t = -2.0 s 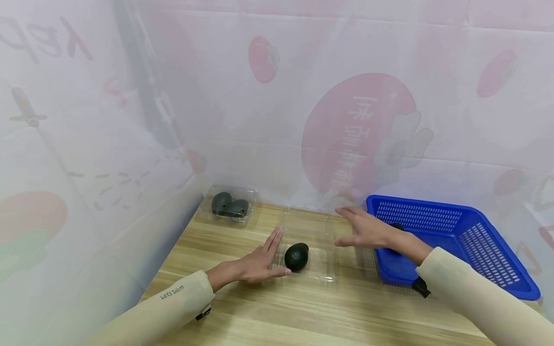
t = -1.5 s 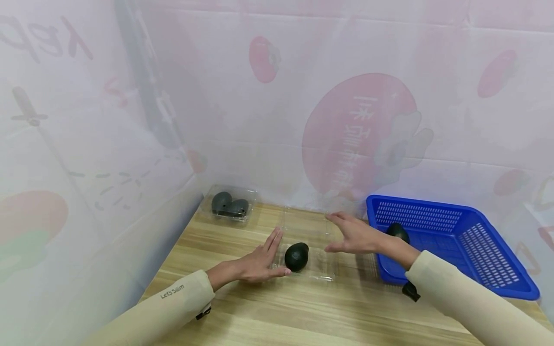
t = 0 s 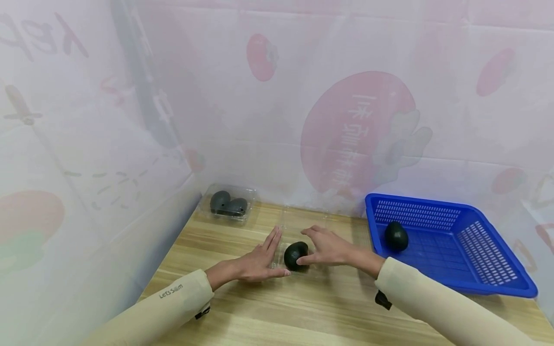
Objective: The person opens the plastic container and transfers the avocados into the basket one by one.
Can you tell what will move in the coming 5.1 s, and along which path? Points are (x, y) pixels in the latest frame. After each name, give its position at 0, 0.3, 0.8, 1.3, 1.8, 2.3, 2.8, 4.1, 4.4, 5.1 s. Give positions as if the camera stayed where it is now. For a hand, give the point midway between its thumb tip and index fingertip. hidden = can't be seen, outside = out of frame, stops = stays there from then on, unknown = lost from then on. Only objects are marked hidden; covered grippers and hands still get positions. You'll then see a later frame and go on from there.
dark green avocado: (296, 256) (296, 256) (296, 256) (295, 256) (301, 256) (301, 257) (302, 256) (317, 246) (323, 240) (345, 231)
right hand: (292, 245) (289, 248) (284, 251) (282, 253) (288, 256) (288, 257) (288, 257) (301, 249) (307, 244) (327, 233)

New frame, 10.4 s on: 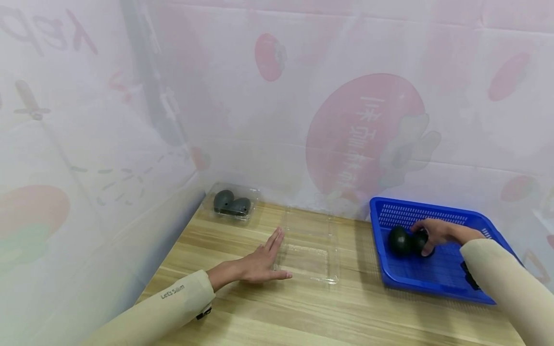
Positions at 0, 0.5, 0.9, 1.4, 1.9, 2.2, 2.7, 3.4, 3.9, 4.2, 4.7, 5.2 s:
right hand: (409, 242) (410, 240) (409, 234) (401, 221) (402, 213) (395, 213) (381, 213) (360, 221) (347, 228) (340, 235) (326, 251) (319, 258)

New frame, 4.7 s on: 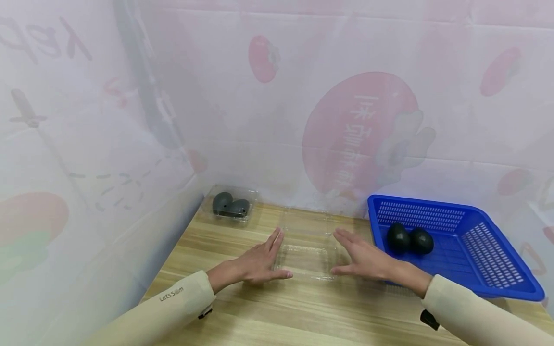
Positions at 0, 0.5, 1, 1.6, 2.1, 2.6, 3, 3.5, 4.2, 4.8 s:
clear plastic clamshell container: (307, 245) (306, 245) (306, 246) (302, 249) (292, 259) (288, 261) (286, 262) (282, 265) (276, 271) (257, 270)
left hand: (280, 251) (281, 251) (280, 251) (294, 255) unknown
right hand: (325, 250) (319, 257) (322, 257) (323, 257) (320, 259) (319, 258) (320, 259) (322, 266) (313, 264) (291, 259)

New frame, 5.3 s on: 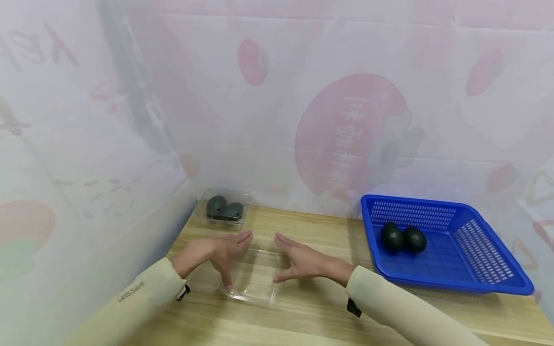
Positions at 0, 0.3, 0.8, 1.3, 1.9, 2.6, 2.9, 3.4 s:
clear plastic clamshell container: (232, 270) (223, 269) (212, 268) (205, 265) (202, 267) (194, 262) stops
left hand: (236, 262) (226, 260) (214, 259) (208, 258) (207, 254) (207, 223) (203, 201) (195, 189)
right hand: (266, 257) (255, 255) (243, 253) (237, 252) (234, 247) (229, 232) (235, 215) (244, 208)

